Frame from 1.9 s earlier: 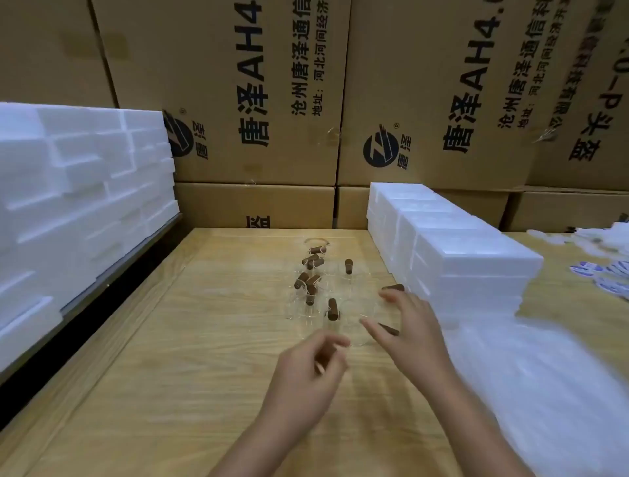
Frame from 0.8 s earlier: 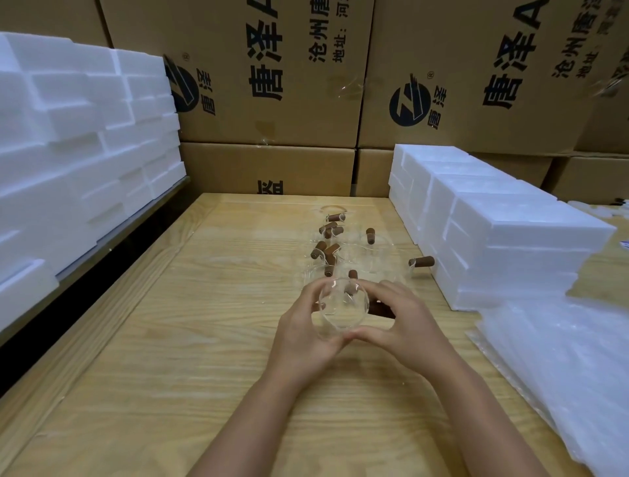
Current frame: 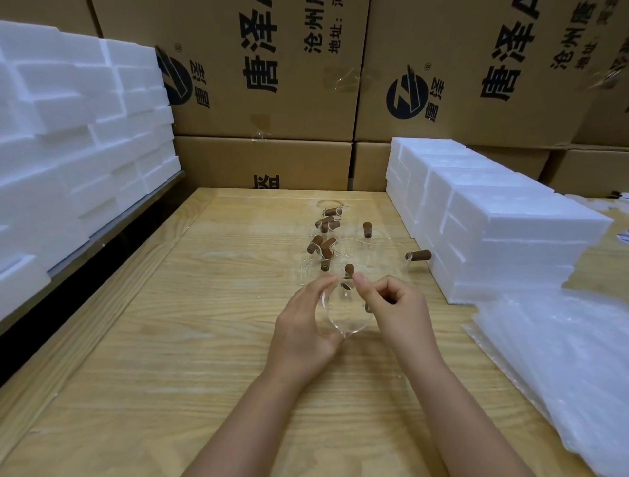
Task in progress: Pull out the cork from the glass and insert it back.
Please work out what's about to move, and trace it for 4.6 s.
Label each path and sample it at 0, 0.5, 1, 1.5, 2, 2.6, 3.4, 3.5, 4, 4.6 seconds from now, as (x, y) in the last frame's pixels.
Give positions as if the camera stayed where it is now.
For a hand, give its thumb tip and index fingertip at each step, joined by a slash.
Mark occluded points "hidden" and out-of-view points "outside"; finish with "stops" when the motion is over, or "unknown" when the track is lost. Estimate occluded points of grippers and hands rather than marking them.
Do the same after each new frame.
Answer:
glass cup with brown wooden handle: (347, 307) (345, 308) (338, 306) (339, 301) (340, 293) (351, 308) (344, 299) (334, 299) stops
left hand: (347, 332)/(336, 278) (336, 330)/(335, 280) (350, 328)/(333, 275) (359, 328)/(337, 273) (364, 330)/(324, 248) (376, 334)/(345, 268) (363, 327)/(336, 274) (361, 321)/(336, 274) (356, 321)/(327, 265) (352, 324)/(329, 271)
right hand: (356, 276)/(361, 303) (318, 322)/(354, 291) (351, 314)/(352, 299) (362, 276)/(352, 285) (377, 268)/(374, 277) (390, 269)/(379, 295) (313, 313)/(346, 277) (312, 322)/(335, 278) (342, 284)/(336, 272) (313, 302)/(341, 279)

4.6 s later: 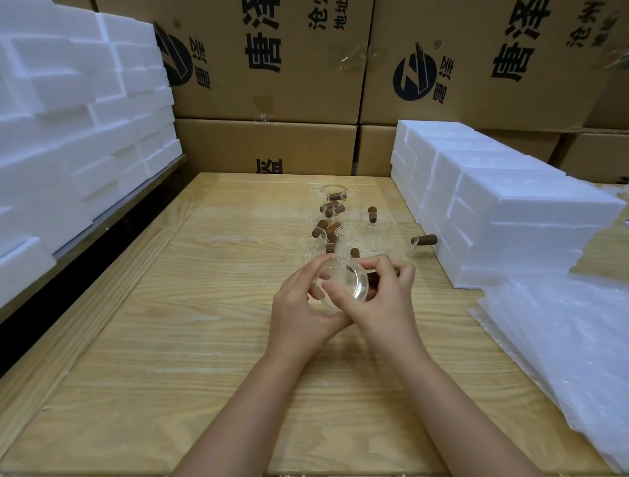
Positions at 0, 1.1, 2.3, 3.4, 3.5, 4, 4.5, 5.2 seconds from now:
glass cup with brown wooden handle: (343, 282) (349, 257) (352, 245) (352, 247) (352, 248) (353, 257) (346, 261) (339, 261)
left hand: (359, 306)/(336, 255) (332, 253)/(331, 253) (340, 262)/(330, 238) (342, 269)/(339, 257) (348, 276)/(336, 260) (343, 261)/(343, 257) (351, 263)/(334, 248) (352, 263)/(330, 249)
right hand: (320, 285)/(348, 262) (386, 249)/(389, 252) (369, 261)/(364, 256) (376, 251)/(376, 242) (354, 259)/(372, 240) (378, 252)/(346, 249) (376, 258)/(352, 257) (355, 267)/(363, 251)

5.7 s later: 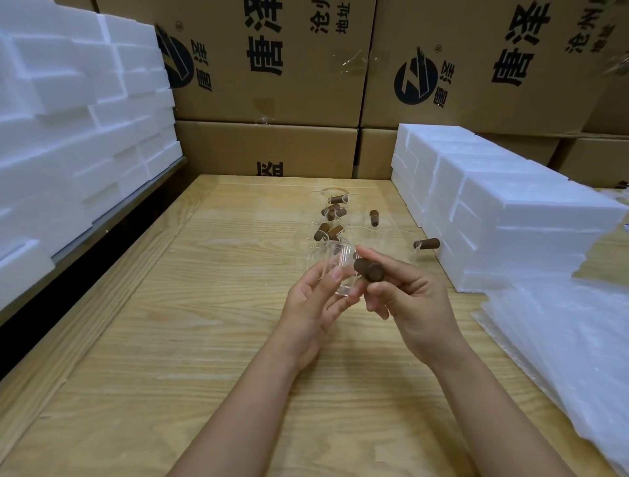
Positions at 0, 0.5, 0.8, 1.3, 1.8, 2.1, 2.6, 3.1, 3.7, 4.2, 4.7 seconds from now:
glass cup with brown wooden handle: (342, 269) (338, 255) (335, 271) (343, 269) (356, 279) (352, 278) (340, 268) (338, 269) (348, 277) (345, 278) (351, 274)
left hand: (354, 273)/(352, 261) (354, 283)/(319, 243) (360, 291)/(326, 246) (361, 289)/(327, 256) (359, 275)/(360, 284) (350, 282)/(353, 265) (348, 287)/(326, 255) (364, 289)/(317, 254) (357, 299)/(339, 250) (356, 299)/(328, 256) (374, 306)/(338, 246)
right hand: (362, 285)/(356, 245) (375, 258)/(356, 255) (390, 260)/(369, 276) (362, 269)/(381, 265) (350, 271)/(359, 252) (350, 283)/(349, 251) (358, 275)/(364, 256) (377, 266)/(373, 261) (380, 269)/(375, 269) (379, 270)/(381, 273) (388, 259)/(378, 266)

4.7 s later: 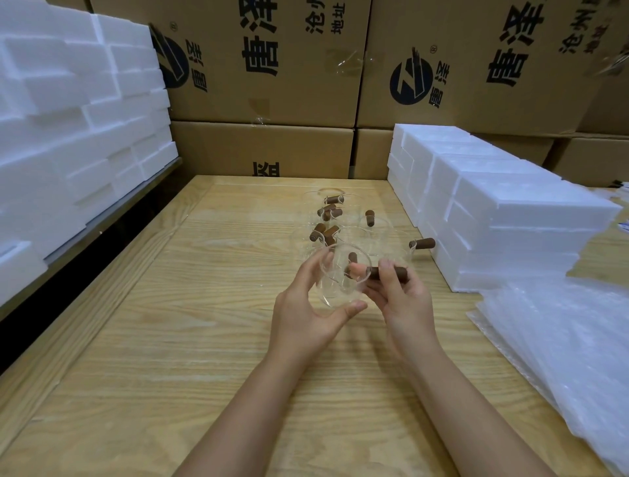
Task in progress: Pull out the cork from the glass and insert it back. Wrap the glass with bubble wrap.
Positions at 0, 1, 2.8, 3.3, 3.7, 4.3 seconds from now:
glass cup with brown wooden handle: (345, 274) (341, 298) (337, 305) stops
clear bubble wrap bag: hidden hidden (449, 193) (348, 278) (355, 286) (346, 295)
left hand: (368, 307)/(333, 247) (368, 319)/(347, 262) (309, 267)/(319, 255) (309, 277)/(314, 276) (328, 273)/(321, 283) (322, 274)/(318, 266)
right hand: (383, 259)/(373, 266) (370, 273)/(372, 276) (451, 236)/(441, 228) (395, 284)/(384, 271) (365, 300)/(362, 268) (353, 311)/(369, 254)

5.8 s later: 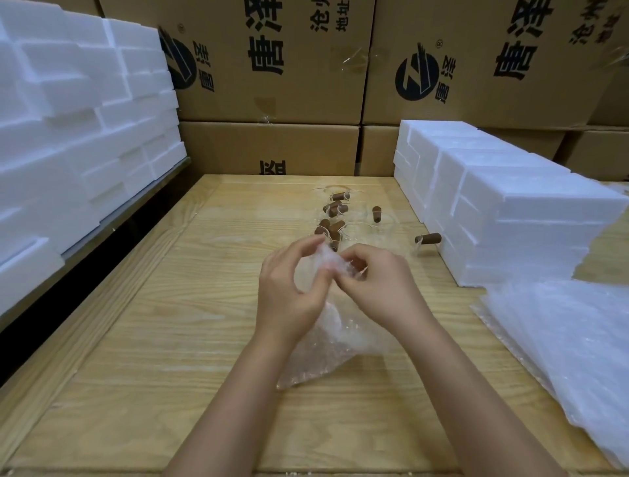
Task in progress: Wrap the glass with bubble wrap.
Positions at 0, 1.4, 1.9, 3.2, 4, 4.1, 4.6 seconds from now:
glass cup with brown wooden handle: hidden (335, 271) (344, 272) (360, 263) (327, 264) (325, 266) (332, 268)
clear bubble wrap bag: (329, 325) (312, 323) (330, 318) (347, 277) (341, 277) (338, 280) (348, 270)
left hand: (334, 261)/(327, 235) (298, 257)/(288, 225) (319, 267)/(312, 240) (319, 253)/(293, 237) (349, 274)/(320, 240) (353, 274)/(318, 243) (338, 259)/(327, 240)
right hand: (332, 269)/(334, 265) (385, 250)/(369, 250) (390, 248)/(382, 247) (407, 241)/(398, 242) (359, 268)/(354, 261) (356, 265)/(346, 266) (353, 264)/(344, 254)

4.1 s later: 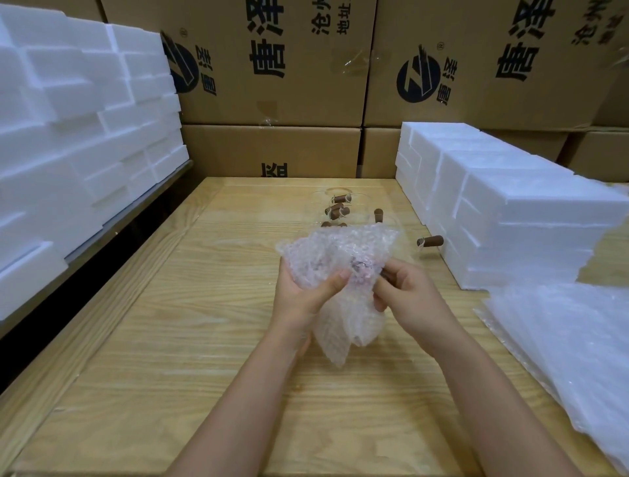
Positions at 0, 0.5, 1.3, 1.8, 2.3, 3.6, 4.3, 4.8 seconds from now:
glass cup with brown wooden handle: (326, 269) (334, 272) (327, 278) (330, 276) (349, 282) hidden hidden hidden
clear bubble wrap bag: (340, 283) (350, 274) (342, 278) (363, 256) (370, 248) (364, 296) (351, 302) (340, 296)
left hand: (355, 278)/(320, 246) (340, 263)/(329, 244) (327, 262)/(320, 255) (338, 276)/(328, 250) (324, 260)/(331, 256) (349, 295)/(348, 250) (345, 313)/(358, 267) (326, 298)/(346, 261)
right hand: (358, 269)/(348, 270) (355, 267)/(346, 258) (370, 291)/(369, 281) (453, 218)/(441, 223) (381, 256)/(380, 254) (352, 292)/(348, 304) (354, 305)/(345, 275) (334, 313)/(333, 259)

